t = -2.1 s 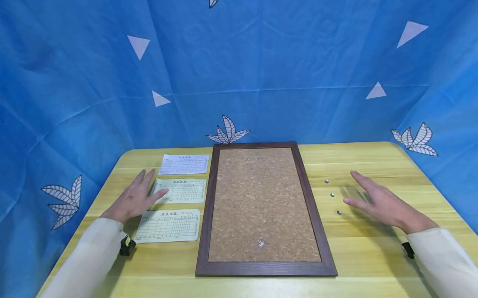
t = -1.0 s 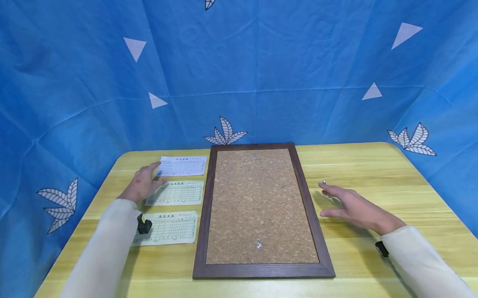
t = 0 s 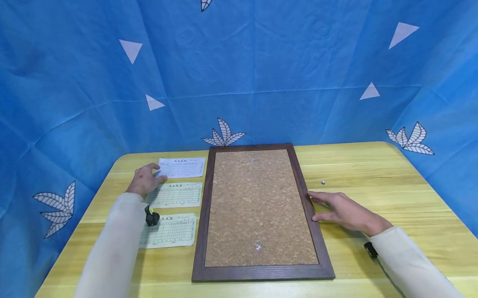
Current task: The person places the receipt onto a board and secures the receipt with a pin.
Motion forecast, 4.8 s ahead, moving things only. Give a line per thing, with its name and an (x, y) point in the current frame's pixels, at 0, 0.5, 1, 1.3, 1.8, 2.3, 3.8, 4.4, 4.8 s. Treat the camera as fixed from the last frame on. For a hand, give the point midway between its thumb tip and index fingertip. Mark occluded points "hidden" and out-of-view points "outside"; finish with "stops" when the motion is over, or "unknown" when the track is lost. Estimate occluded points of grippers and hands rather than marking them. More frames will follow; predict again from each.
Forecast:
white paper receipt: (180, 168) (179, 167) (177, 166) (178, 168) (180, 169) (178, 161) (215, 158) (225, 158) (231, 156)
left hand: (166, 172) (165, 175) (166, 175) (166, 175) (161, 169) (161, 164) (198, 163) (208, 164) (214, 163)

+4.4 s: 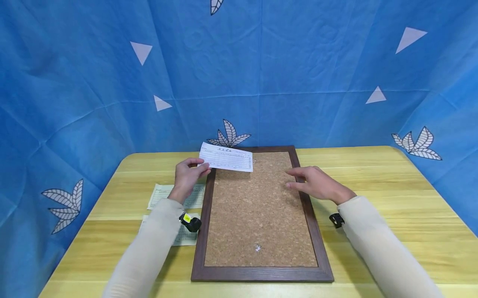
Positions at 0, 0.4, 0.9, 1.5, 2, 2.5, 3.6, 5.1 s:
white paper receipt: (226, 158) (232, 157) (235, 156) (242, 155) (243, 154) (247, 151) (249, 149) (251, 155)
left hand: (209, 164) (215, 163) (218, 163) (224, 162) (227, 159) (230, 155) (231, 152) (233, 157)
right hand: (287, 177) (280, 170) (273, 161) (267, 156) (268, 152) (272, 149) (274, 147) (275, 154)

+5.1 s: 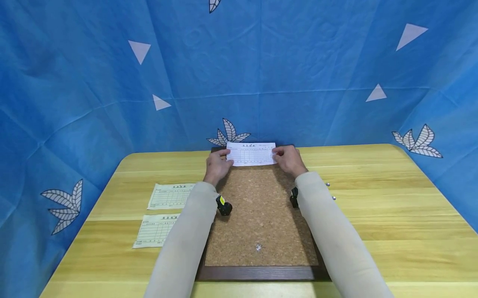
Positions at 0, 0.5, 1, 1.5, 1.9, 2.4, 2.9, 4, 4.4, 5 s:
left hand: (233, 156) (233, 158) (233, 160) (233, 162) (232, 163) (238, 161) (239, 163) stops

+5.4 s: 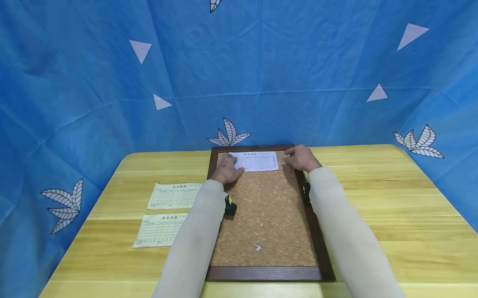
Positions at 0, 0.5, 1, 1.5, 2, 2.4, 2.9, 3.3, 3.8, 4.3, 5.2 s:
right hand: (286, 155) (300, 153) (308, 152) (314, 153) (323, 158) (331, 164) (335, 168) (336, 172) (334, 177) (330, 183) (329, 181)

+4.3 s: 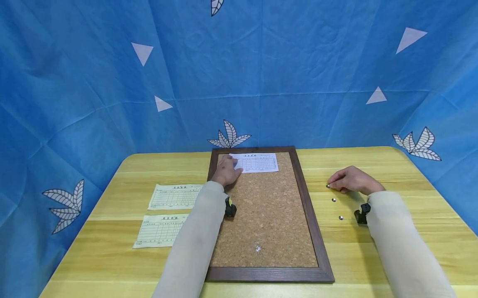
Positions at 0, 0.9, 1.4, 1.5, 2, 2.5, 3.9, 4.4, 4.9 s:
silver thumbtack: (328, 186) (328, 185) (323, 181) (321, 179) (309, 173) (302, 169) (287, 164) (282, 164) (275, 163)
right hand: (329, 185) (328, 183) (322, 176) (321, 174) (309, 170) (302, 165) (288, 163) (282, 162) (278, 163)

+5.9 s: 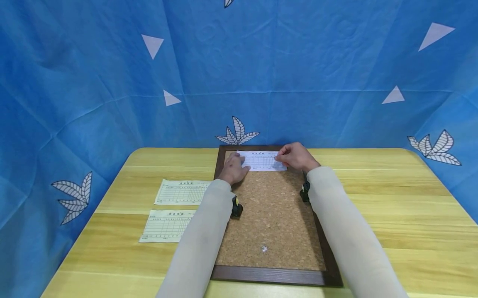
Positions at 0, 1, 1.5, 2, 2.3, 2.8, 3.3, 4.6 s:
silver thumbtack: (275, 159) (266, 156) (263, 156) (259, 155) (258, 155) (251, 158) (251, 158) (256, 156)
right hand: (278, 159) (269, 155) (264, 157) (263, 155) (261, 155) stops

